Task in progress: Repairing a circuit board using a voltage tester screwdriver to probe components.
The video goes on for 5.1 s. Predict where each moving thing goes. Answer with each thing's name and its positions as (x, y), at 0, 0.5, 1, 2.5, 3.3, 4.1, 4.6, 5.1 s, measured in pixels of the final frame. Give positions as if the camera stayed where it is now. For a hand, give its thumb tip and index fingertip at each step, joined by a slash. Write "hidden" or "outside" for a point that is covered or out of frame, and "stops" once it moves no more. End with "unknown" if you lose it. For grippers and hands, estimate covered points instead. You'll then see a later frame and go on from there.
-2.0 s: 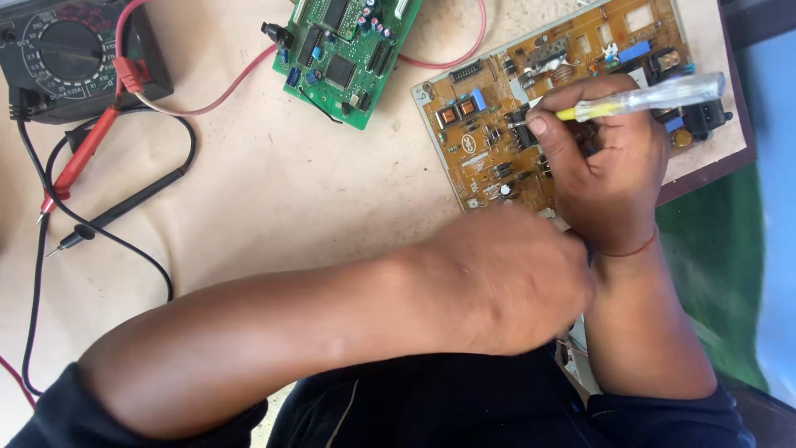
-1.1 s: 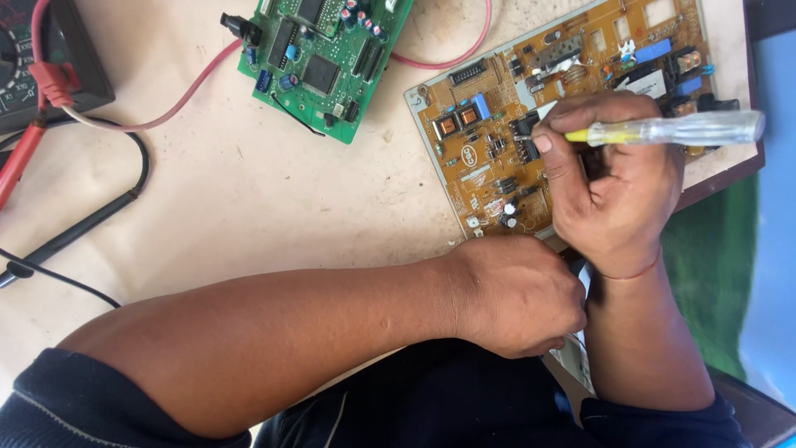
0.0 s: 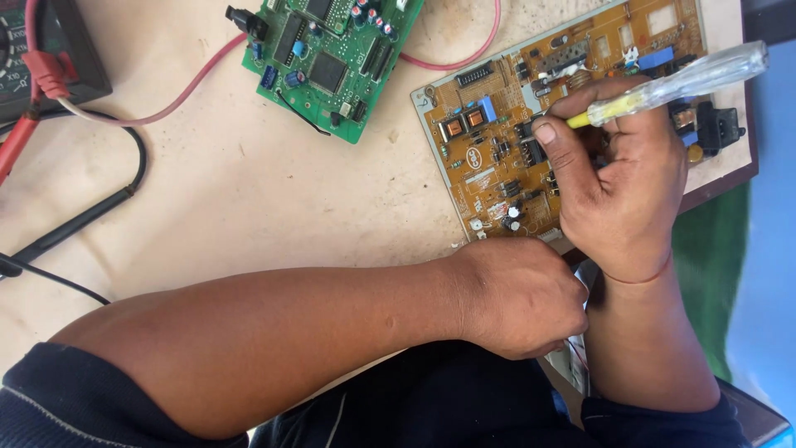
clear and yellow voltage tester screwdriver: (642, 97) (644, 96) (643, 110) (614, 207) (611, 212) (620, 200) (633, 174) (635, 162)
right hand: (544, 126)/(575, 106) (546, 124)/(574, 104) (545, 126)/(573, 111) (529, 183)/(563, 175) (526, 179)/(555, 175) (534, 168)/(564, 163) (538, 163)/(577, 151) (534, 160)/(568, 144)

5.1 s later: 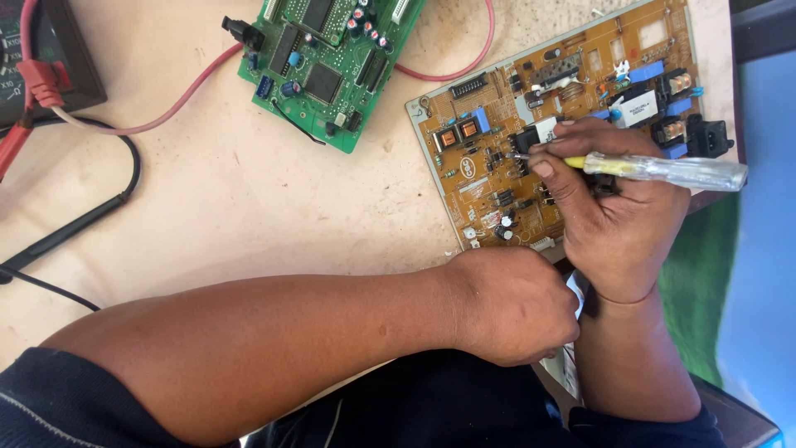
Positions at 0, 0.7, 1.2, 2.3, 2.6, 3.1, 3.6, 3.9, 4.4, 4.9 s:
clear and yellow voltage tester screwdriver: (628, 167) (631, 174) (641, 165) (624, 150) stops
right hand: (530, 163)/(563, 148) (534, 161)/(571, 150) (545, 151)/(583, 138) (529, 140)/(563, 131) (523, 143)/(558, 131) stops

